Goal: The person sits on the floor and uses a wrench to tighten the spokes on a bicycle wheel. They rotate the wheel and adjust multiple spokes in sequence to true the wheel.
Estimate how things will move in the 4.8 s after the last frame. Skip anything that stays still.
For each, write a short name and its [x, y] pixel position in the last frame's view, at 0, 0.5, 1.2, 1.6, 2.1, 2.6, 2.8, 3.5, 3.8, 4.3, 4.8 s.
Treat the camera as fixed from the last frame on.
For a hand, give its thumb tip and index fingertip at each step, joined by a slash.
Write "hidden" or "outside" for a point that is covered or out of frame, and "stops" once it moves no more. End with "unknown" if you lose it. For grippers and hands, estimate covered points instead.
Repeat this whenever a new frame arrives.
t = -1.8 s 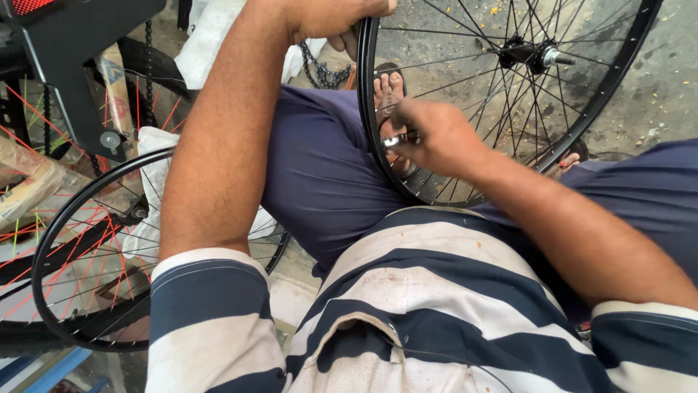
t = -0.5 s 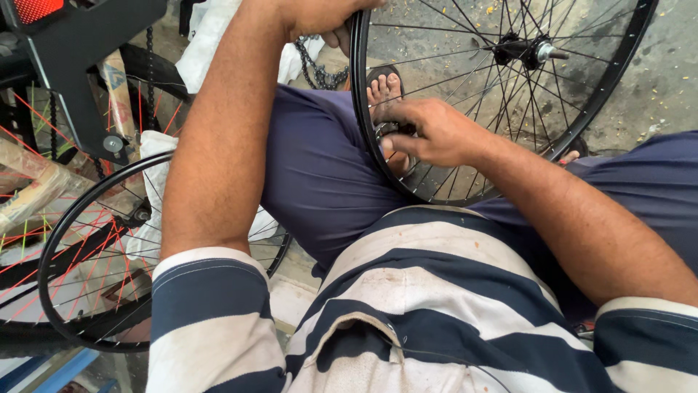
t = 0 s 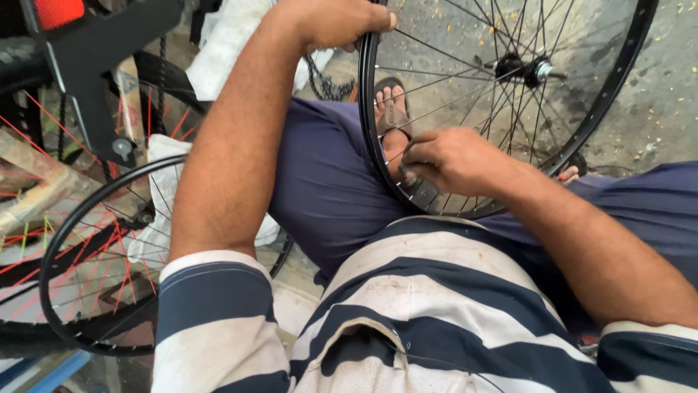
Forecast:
small round silver spoke wrench: [407, 170] [389, 136] [389, 138] [389, 137] [387, 136] [387, 136] [385, 138] [391, 128] [387, 134] [395, 138] [393, 126]
left hand: [391, 17]/[373, 33] [395, 12]/[378, 32] [395, 12]/outside [392, 15]/outside [382, 19]/[377, 30] [379, 9]/[371, 23] outside/[379, 4] [389, 10]/[376, 36] [391, 3]/[380, 21] [392, 1]/[378, 20] outside/[381, 16]
right hand: [413, 173]/[408, 164] [393, 137]/[390, 128] [390, 149]/[390, 121] [394, 151]/[396, 130] [394, 151]/[379, 116] [394, 153]/[380, 118] [386, 141]/[382, 125] [402, 142]/[397, 128] [398, 133]/[390, 122] [390, 153]/[382, 121] [399, 119]/[397, 114]

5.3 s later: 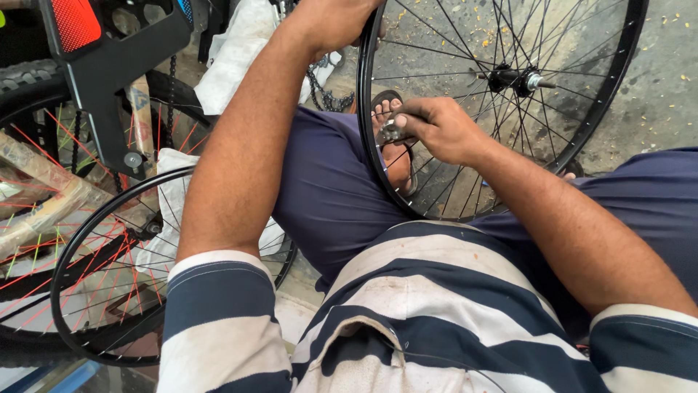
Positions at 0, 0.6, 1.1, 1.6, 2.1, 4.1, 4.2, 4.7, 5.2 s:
small round silver spoke wrench: [392, 131] [383, 116] [383, 125] [380, 118] [385, 120] [402, 178] [408, 182] [404, 159] [383, 143]
left hand: outside/[385, 18] [379, 39]/[369, 47] outside/[368, 49] outside/[371, 45] outside/[372, 43] [376, 1]/outside [376, 14]/[390, 4] [370, 24]/[373, 27] [384, 19]/outside
right hand: [396, 121]/[397, 121] [392, 126]/[388, 113] [387, 134]/[384, 102] [379, 143]/[377, 115] [386, 134]/[391, 111] [400, 184]/[399, 177] [405, 186]/[404, 178] [410, 171]/[405, 160] [391, 151]/[386, 142]

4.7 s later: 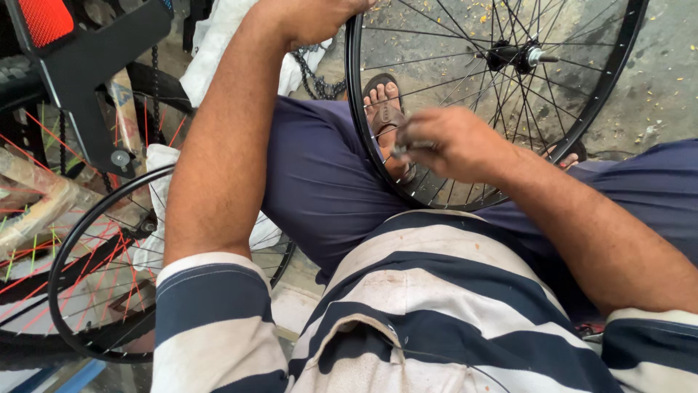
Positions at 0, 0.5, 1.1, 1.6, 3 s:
small round silver spoke wrench: [400, 148] [378, 132] [381, 138] stops
left hand: [360, 3]/[363, 6] outside [369, 2]/[348, 1] outside/[353, 7] [369, 4]/[363, 16]
right hand: [407, 160]/[402, 149] [386, 140]/[381, 131] [387, 146]/[377, 123] [386, 145]/[384, 128] [385, 154]/[373, 129]

